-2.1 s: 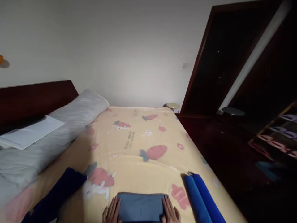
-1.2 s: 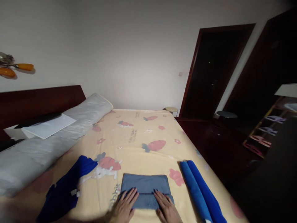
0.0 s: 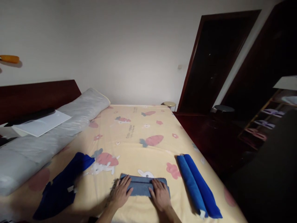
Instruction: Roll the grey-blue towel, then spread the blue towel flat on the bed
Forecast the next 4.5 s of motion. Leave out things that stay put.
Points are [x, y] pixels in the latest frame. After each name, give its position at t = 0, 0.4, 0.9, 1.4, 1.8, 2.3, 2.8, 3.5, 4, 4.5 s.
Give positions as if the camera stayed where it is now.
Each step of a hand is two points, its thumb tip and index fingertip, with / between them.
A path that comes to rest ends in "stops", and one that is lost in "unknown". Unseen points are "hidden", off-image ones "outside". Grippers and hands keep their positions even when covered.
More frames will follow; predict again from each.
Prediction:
grey-blue towel: [143, 186] [143, 186] [143, 187] [141, 185] [142, 185] [142, 186] [142, 186] [143, 186] [150, 189] [152, 192]
left hand: [130, 190]/[132, 179] [142, 191]/[145, 180] [123, 196]/[130, 184] [124, 184]/[130, 180] [136, 189]/[141, 177] [128, 191]/[131, 176] [133, 193]/[136, 176] [123, 191]/[130, 179] unknown
right hand: [150, 189]/[150, 181] [144, 193]/[142, 182] [158, 197]/[156, 184] [161, 191]/[154, 182] [143, 193]/[141, 177] [156, 192]/[156, 177] [152, 193]/[149, 177] [163, 191]/[157, 180] [151, 188]/[147, 180] [149, 187]/[148, 177]

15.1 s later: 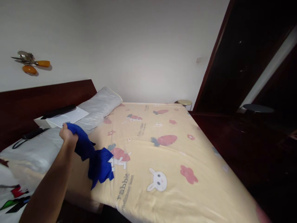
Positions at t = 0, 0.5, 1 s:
royal blue towel: [82, 141] [140, 156] [162, 191]
left hand: [81, 119]/[82, 121] [143, 151]/[140, 148] [171, 210]/[169, 202]

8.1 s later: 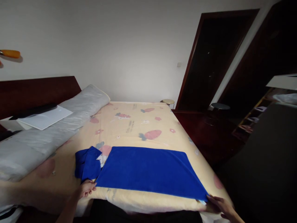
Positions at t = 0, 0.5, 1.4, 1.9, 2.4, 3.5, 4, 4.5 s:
left hand: [100, 180]/[94, 184] [104, 169]/[104, 170] [119, 164]/[122, 159] [146, 179]/[149, 168] [143, 181]/[147, 169] [121, 176]/[126, 164] [128, 177]/[134, 165] [113, 174]/[115, 164]
right hand: [205, 194]/[208, 201] [211, 194]/[209, 198] [184, 169]/[183, 163] [146, 175]/[143, 167] [151, 181]/[146, 169] [170, 179]/[168, 170] [158, 174]/[157, 166] unknown

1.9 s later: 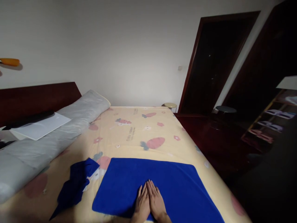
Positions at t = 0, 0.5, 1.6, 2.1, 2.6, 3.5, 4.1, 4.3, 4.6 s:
royal blue towel: [152, 188] [152, 189] [152, 186] [152, 184] [153, 184] [152, 181] [151, 178] stops
left hand: [149, 198]/[152, 184] [145, 200]/[150, 185] [120, 194]/[126, 179] [128, 195]/[135, 180] [111, 192]/[114, 179] [116, 182]/[117, 172] [126, 170]/[125, 163] [116, 169]/[115, 163] [117, 168]/[116, 161]
right hand: [149, 194]/[146, 183] [154, 201]/[149, 185] [177, 198]/[174, 186] [163, 192]/[162, 181] unknown

